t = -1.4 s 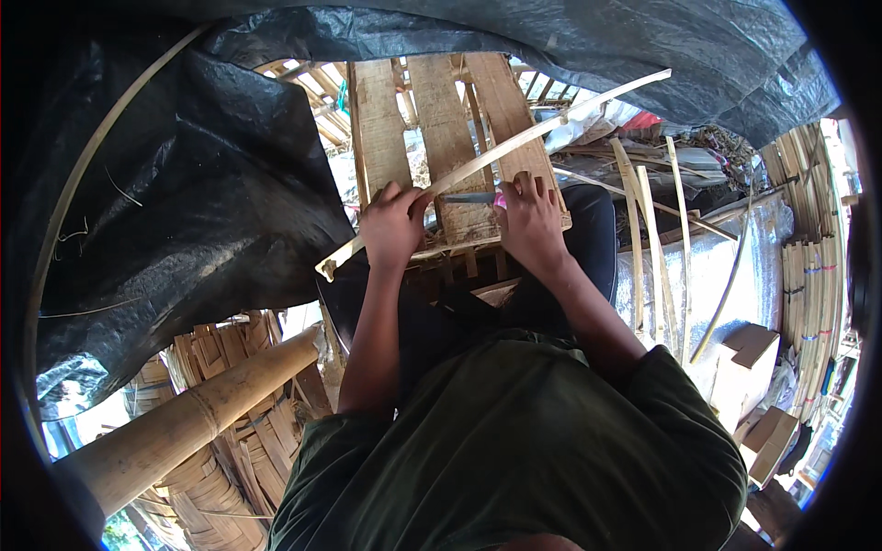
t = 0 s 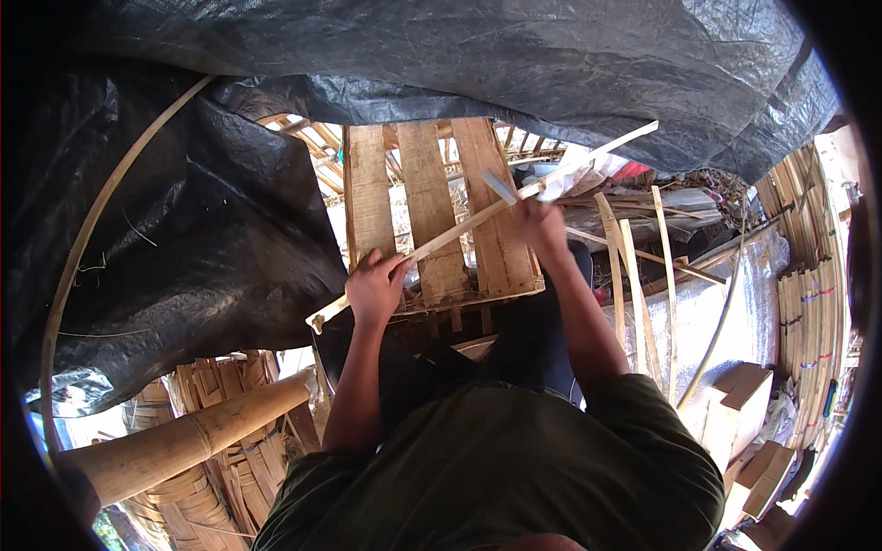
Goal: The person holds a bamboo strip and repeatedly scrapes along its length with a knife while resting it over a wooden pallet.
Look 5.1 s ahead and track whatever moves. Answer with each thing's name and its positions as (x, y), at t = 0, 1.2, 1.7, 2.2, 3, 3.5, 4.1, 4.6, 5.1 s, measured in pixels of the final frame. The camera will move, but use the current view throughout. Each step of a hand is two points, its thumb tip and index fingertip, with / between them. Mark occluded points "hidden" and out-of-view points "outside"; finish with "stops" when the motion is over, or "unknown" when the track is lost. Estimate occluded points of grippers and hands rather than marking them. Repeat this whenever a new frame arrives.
knife with pink handle: (518, 202) (541, 195) (535, 198) (543, 194) (522, 200) (553, 191) (511, 206) (530, 204) (534, 203)
right hand: (527, 195)/(532, 209) (542, 194)/(545, 205) (535, 199)/(540, 211) (530, 195)/(541, 207) (533, 195)/(539, 204) (549, 193)/(554, 201) (512, 201)/(521, 212) (513, 205)/(525, 218) (516, 204)/(527, 217)

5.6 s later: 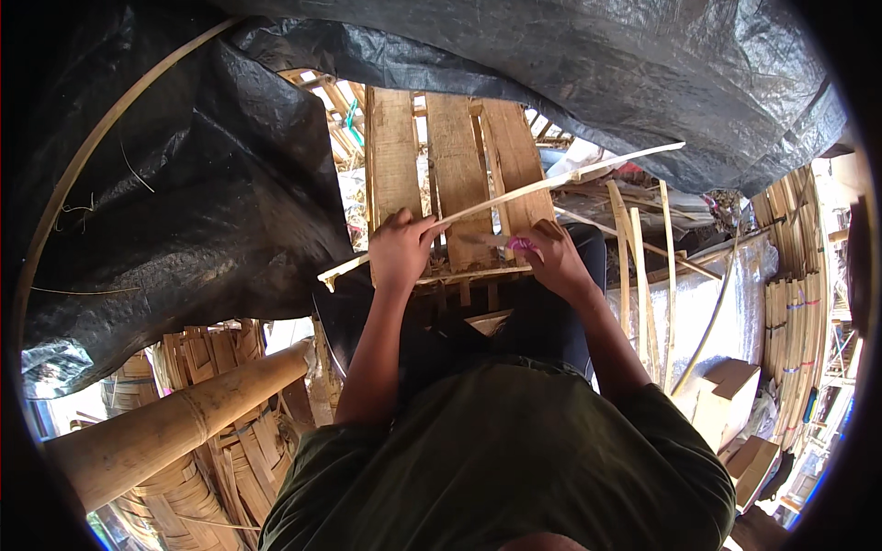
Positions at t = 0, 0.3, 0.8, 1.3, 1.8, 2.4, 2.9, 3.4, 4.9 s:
knife with pink handle: (507, 242) (508, 241) (508, 241) (508, 241) (508, 241) (540, 196) (556, 181) (558, 186) (567, 182)
right hand: (524, 247)/(524, 237) (500, 280)/(501, 273) (463, 336)/(474, 324) (464, 335)/(473, 326) (466, 333)/(472, 322) (549, 207)/(551, 209) (545, 183)/(551, 194) (558, 179)/(564, 200) (551, 193)/(556, 198)

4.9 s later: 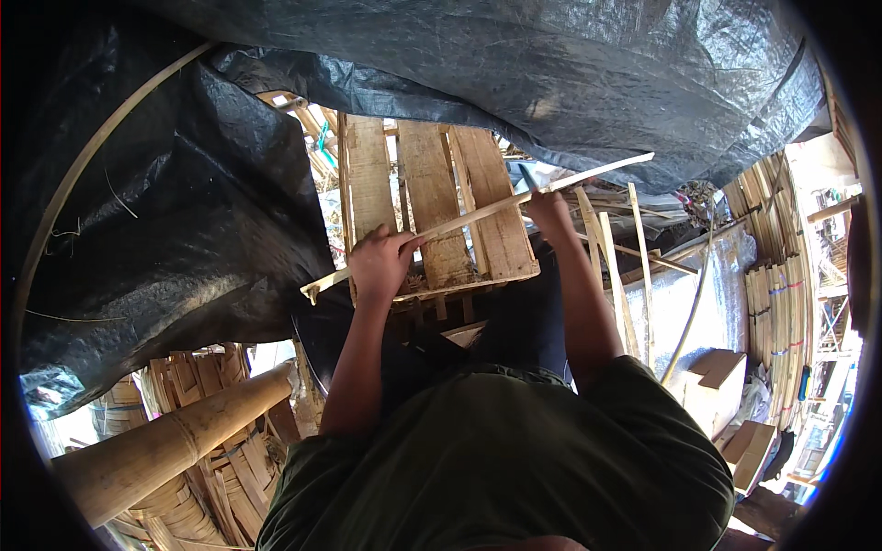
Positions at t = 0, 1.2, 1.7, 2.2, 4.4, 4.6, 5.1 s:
long pale bamboo strip: (478, 215) (477, 219) (477, 213) (478, 216) (474, 219) (483, 217) (510, 210)
knife with pink handle: (535, 191) (508, 206) (534, 199) (524, 203) (482, 214) (484, 214) (505, 201)
left hand: (420, 240)/(408, 237) (426, 246)/(414, 240) (422, 243)/(412, 237) (420, 247)/(408, 245) (362, 277)/(349, 278) (372, 274)/(361, 272) (398, 251)/(393, 251)
right hand: (518, 204)/(525, 208) (512, 197)/(518, 211) (528, 206)/(530, 219) (526, 198)/(532, 214) (490, 211)/(497, 210) (489, 214)/(501, 211) (512, 214)/(515, 206)

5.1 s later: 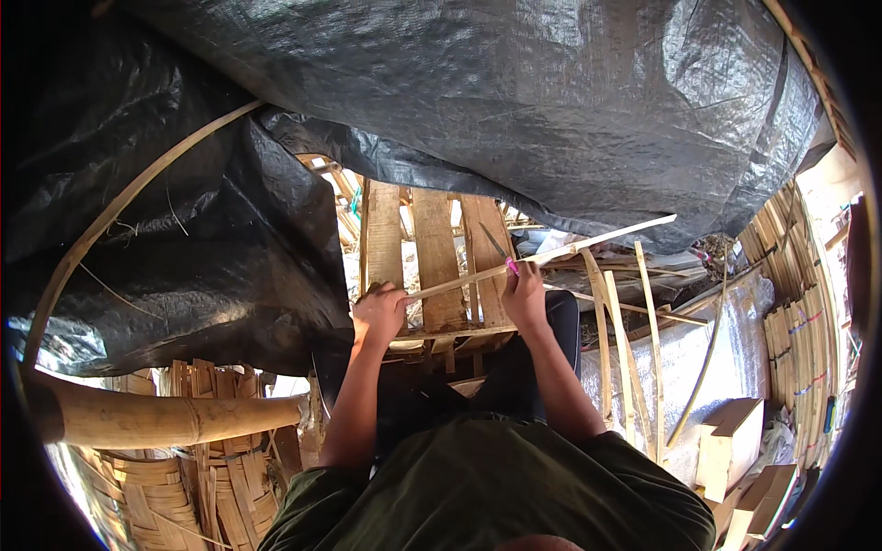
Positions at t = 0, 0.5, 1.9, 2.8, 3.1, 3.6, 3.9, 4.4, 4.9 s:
knife with pink handle: (507, 260) (497, 265) (550, 252) (548, 251) (537, 258) (538, 261) (531, 262) (558, 254) (567, 251)
left hand: (408, 300)/(404, 300) (411, 292)/(412, 292) (430, 297)/(415, 297) (427, 296)/(414, 296) (428, 295)/(413, 297) (429, 296)/(413, 295) (430, 297)/(415, 297) (422, 294)/(407, 295) (418, 293)/(404, 293)
right hand: (512, 271)/(515, 265) (498, 281)/(505, 269) (549, 250)/(551, 267) (549, 250)/(551, 263) (536, 256)/(540, 268) (533, 256)/(540, 269) (539, 255)/(544, 267) (557, 252)/(558, 261) (564, 249)/(564, 259)

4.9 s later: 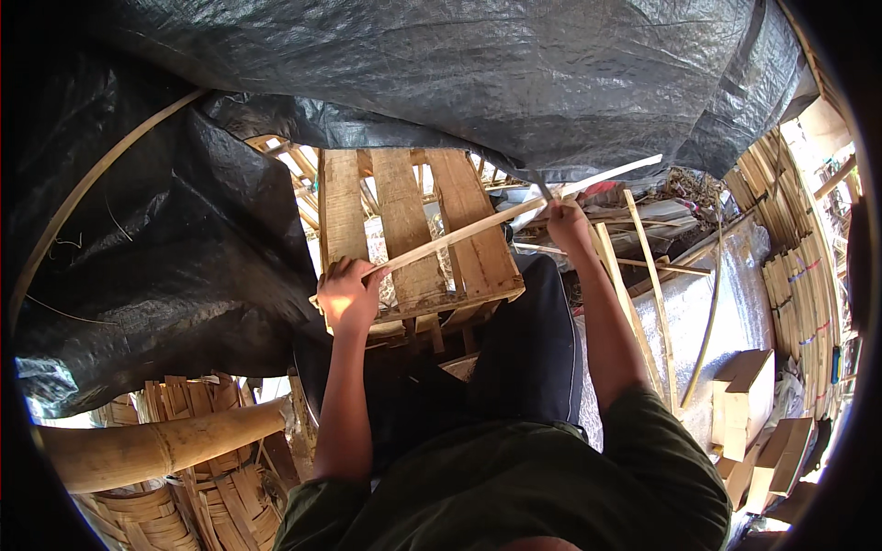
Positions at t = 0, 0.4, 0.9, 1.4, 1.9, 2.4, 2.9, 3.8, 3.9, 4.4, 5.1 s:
knife with pink handle: (551, 202) (546, 204) (542, 202) (540, 204) (518, 206) (526, 200) (534, 204) (451, 265) stops
right hand: (548, 200)/(549, 213) (549, 200)/(550, 213) (547, 198)/(547, 212) (542, 198)/(540, 214) (518, 202)/(523, 214) (526, 199)/(528, 213) (535, 199)/(537, 212) (465, 266)/(467, 259) (460, 276)/(459, 265) (451, 279)/(456, 265) (439, 372)/(437, 366)

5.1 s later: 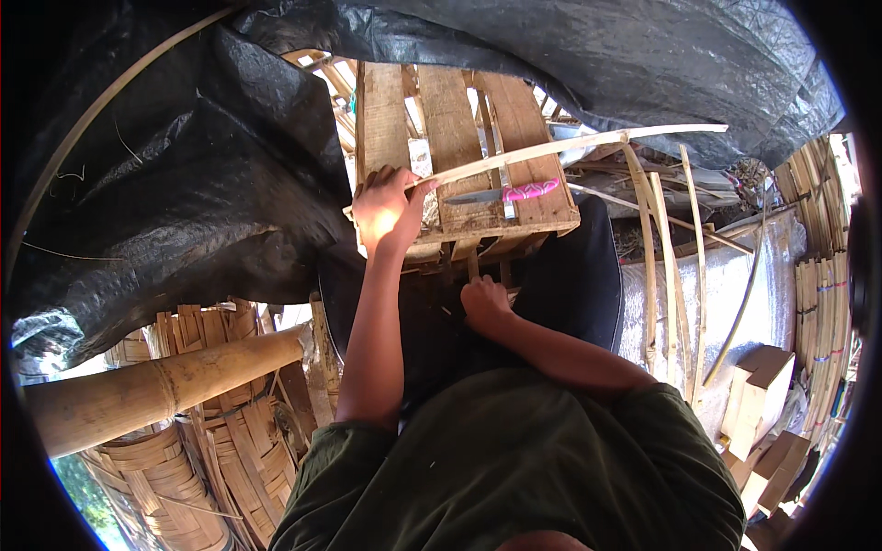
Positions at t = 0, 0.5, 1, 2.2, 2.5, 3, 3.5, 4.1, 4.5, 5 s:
long pale bamboo strip: (531, 152) (533, 152) (529, 153) (532, 152) (537, 150) (549, 146) (546, 149) (537, 153) (528, 157) (527, 175)
knife with pink handle: (503, 194) (503, 194) (503, 194) (578, 142) (511, 217) (514, 205) (565, 154) (545, 146) (541, 146) (510, 172)
left hand: (434, 183)/(411, 183) (435, 184)/(413, 182) (437, 181)/(414, 182) (437, 188)/(420, 188) (436, 188)/(419, 188) (437, 184)/(417, 185) (438, 184)/(422, 185) (434, 194)/(427, 189) (426, 217)/(427, 197) (388, 258)/(380, 255)
right hand: (474, 306)/(473, 300) (473, 315)/(479, 302) (468, 317)/(479, 296) (578, 158)/(581, 152) (501, 227)/(527, 231) (497, 222)/(517, 226) (567, 163)/(569, 161) (542, 158)/(550, 149) (541, 155)/(550, 149) (515, 178)/(521, 173)

